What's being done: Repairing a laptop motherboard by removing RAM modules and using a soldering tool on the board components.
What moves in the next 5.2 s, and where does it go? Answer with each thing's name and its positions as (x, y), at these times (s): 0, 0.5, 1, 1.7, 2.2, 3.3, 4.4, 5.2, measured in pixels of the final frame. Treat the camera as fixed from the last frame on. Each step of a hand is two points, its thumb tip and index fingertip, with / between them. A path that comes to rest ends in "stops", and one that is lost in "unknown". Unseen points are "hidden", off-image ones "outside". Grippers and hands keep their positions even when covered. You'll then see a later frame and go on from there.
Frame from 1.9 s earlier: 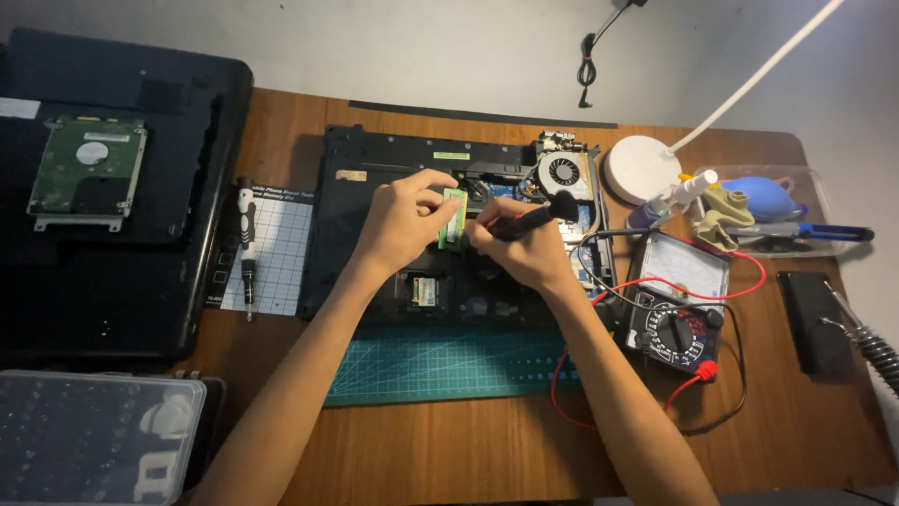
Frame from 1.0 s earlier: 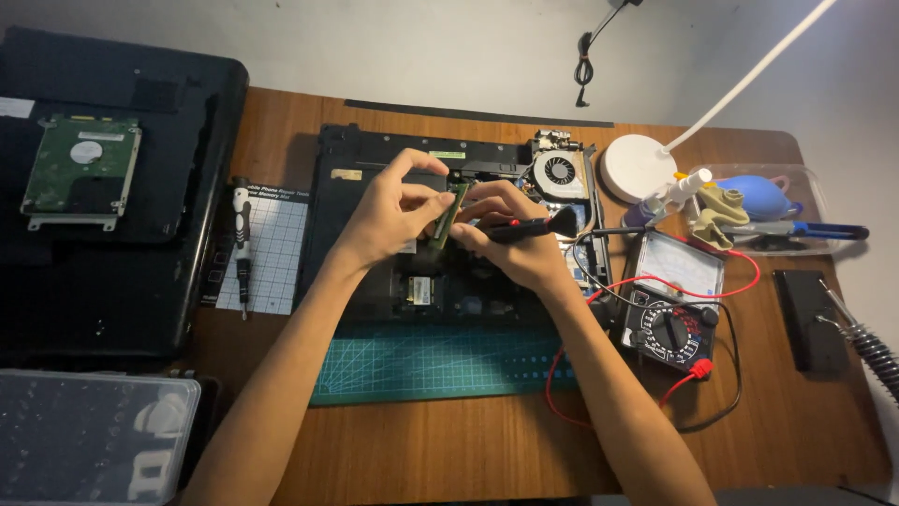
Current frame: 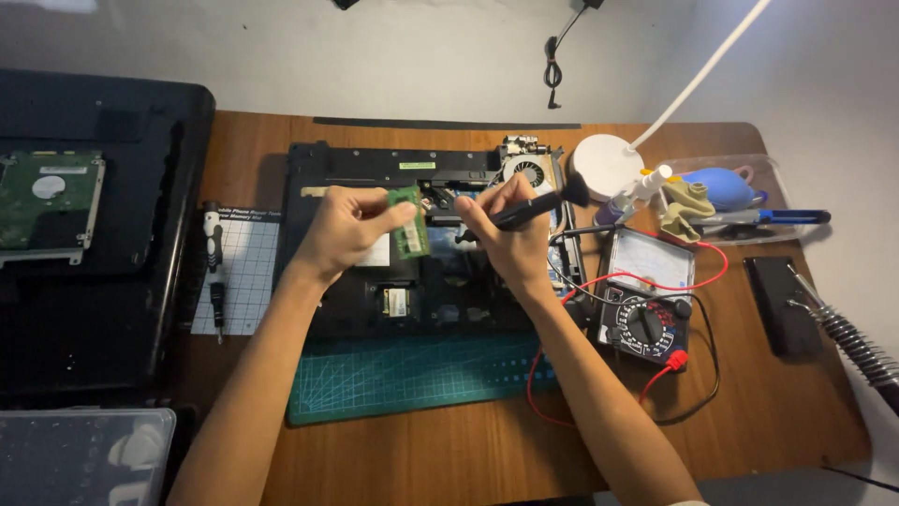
green RAM module: (409, 222) (420, 229) (419, 233) (416, 242) (414, 239) (419, 237) stops
black cleaning pen with brush tip: (523, 212) (509, 229) (499, 230) stops
left hand: (412, 211)/(411, 221) (418, 208)/(410, 233) (419, 211)/(416, 228) (424, 219)/(417, 237) stops
right hand: (461, 198)/(492, 212) (471, 197)/(473, 210) (455, 198)/(455, 211) (445, 203)/(448, 216) (453, 198)/(454, 209) (450, 199)/(451, 210) (448, 200)/(450, 216) (442, 213)/(446, 231)

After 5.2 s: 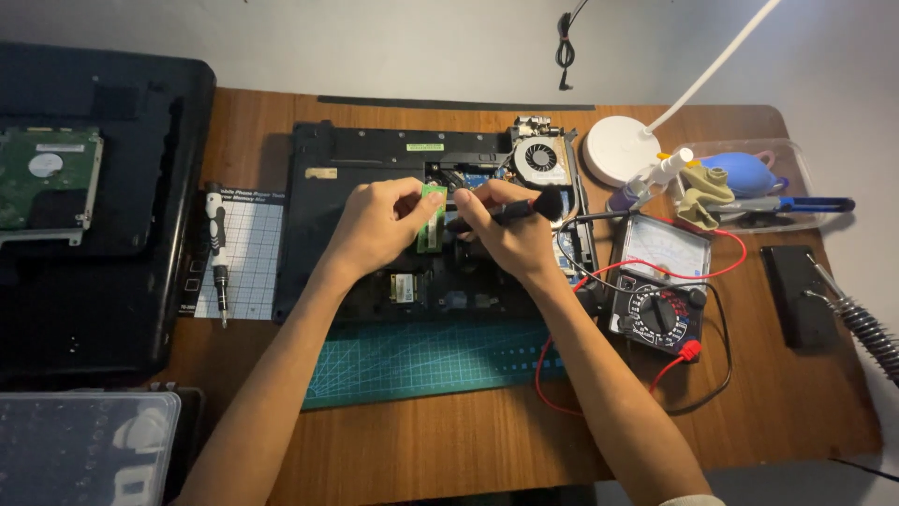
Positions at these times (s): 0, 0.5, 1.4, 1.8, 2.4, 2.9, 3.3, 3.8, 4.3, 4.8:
right hand: (454, 196)/(457, 215) (449, 203)/(457, 215) (457, 194)/(464, 208) (452, 201)/(463, 222) (444, 203)/(456, 217) (452, 195)/(463, 212) (467, 182)/(475, 198) (465, 184)/(476, 197) (463, 179)/(475, 191) (460, 194)/(467, 217)

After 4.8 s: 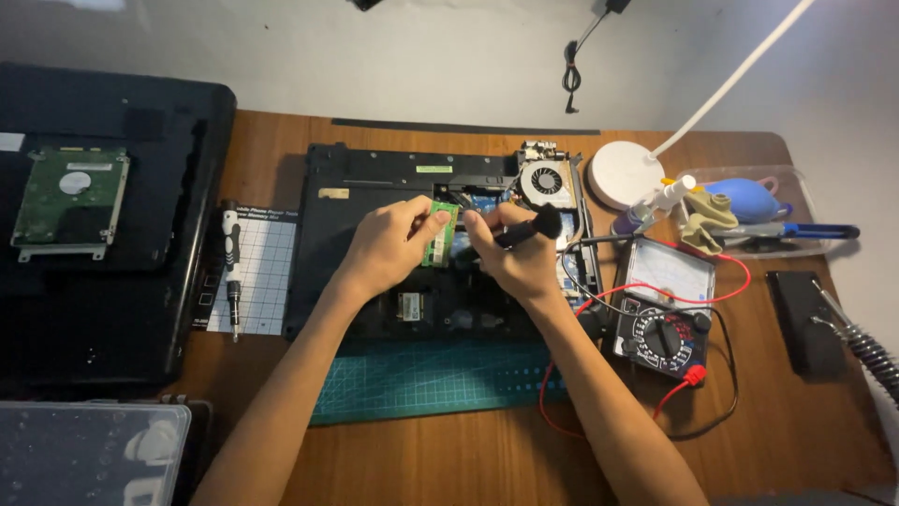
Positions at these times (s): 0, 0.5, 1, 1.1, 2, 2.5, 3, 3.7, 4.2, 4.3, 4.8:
black cleaning pen with brush tip: (514, 235) (513, 238) (511, 233) (513, 235) (519, 229) (518, 227) (517, 228) (518, 227) (512, 200) stops
left hand: (445, 214)/(419, 237) (443, 213)/(419, 238) (442, 213)/(420, 238) (443, 214)/(421, 239) (443, 217)/(421, 238) (442, 216)/(418, 240) (442, 214)/(418, 241) (442, 215)/(420, 241) (436, 213)/(430, 233) (437, 215)/(432, 228) (437, 221)/(442, 210)
right hand: (466, 216)/(473, 238) (469, 210)/(470, 230) (465, 213)/(467, 237) (468, 210)/(470, 237) (476, 201)/(475, 212) (473, 198)/(474, 212) (473, 197)/(475, 207) (473, 201)/(477, 209) (472, 203)/(480, 195) (471, 201)/(479, 194) (467, 207)/(472, 203)

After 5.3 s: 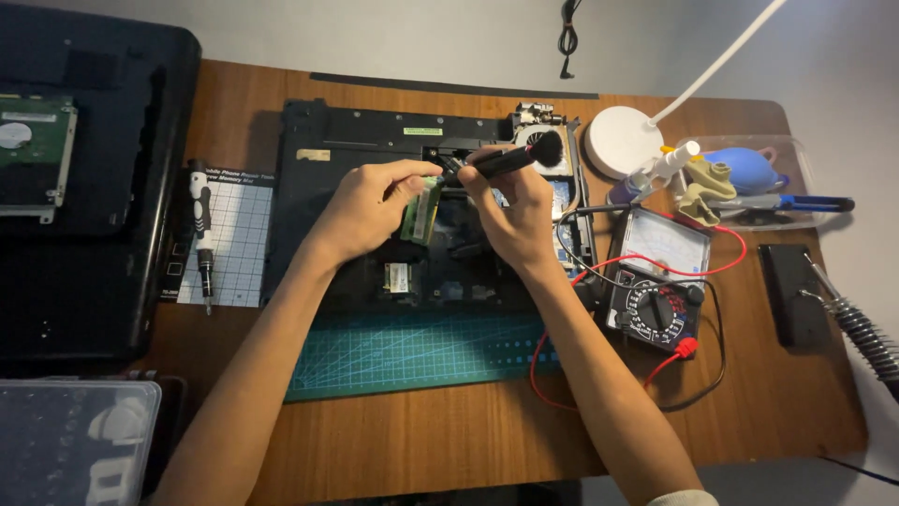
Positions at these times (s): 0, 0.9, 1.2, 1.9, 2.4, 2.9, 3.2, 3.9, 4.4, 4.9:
right hand: (463, 171)/(469, 162) (463, 170)/(470, 163) (462, 169)/(469, 165) (452, 173)/(464, 181) (469, 166)/(478, 170) (478, 165)/(481, 166) (482, 163)/(481, 162) (473, 166)/(478, 160) (464, 166)/(472, 159) (466, 167)/(472, 163)

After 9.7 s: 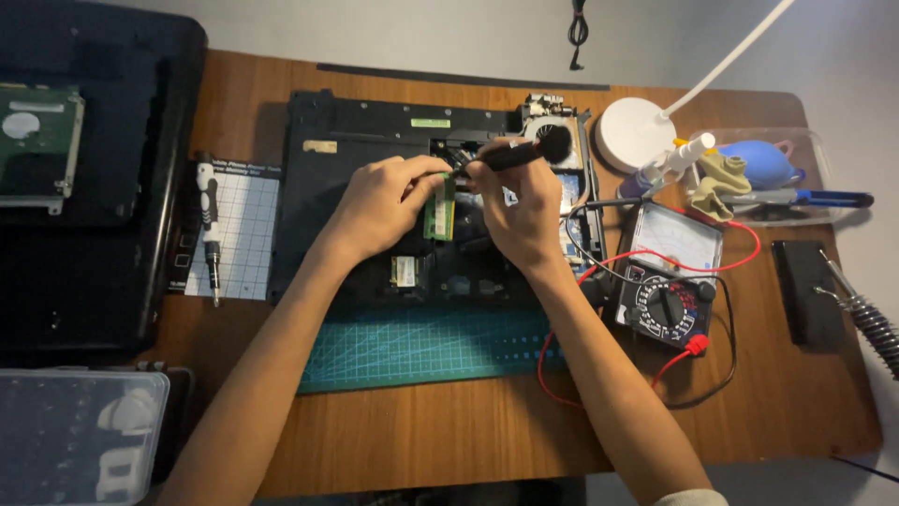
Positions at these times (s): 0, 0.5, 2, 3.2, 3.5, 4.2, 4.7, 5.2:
black cleaning pen with brush tip: (513, 156) (513, 155) (492, 163) (519, 193) (516, 198) (515, 187) (516, 188) (524, 184)
right hand: (479, 163)/(481, 154) (477, 162)/(484, 153) (452, 183)/(465, 189) (458, 188)/(469, 202) (452, 189)/(463, 205) (448, 175)/(469, 197) (449, 176)/(468, 198) (457, 163)/(470, 178)

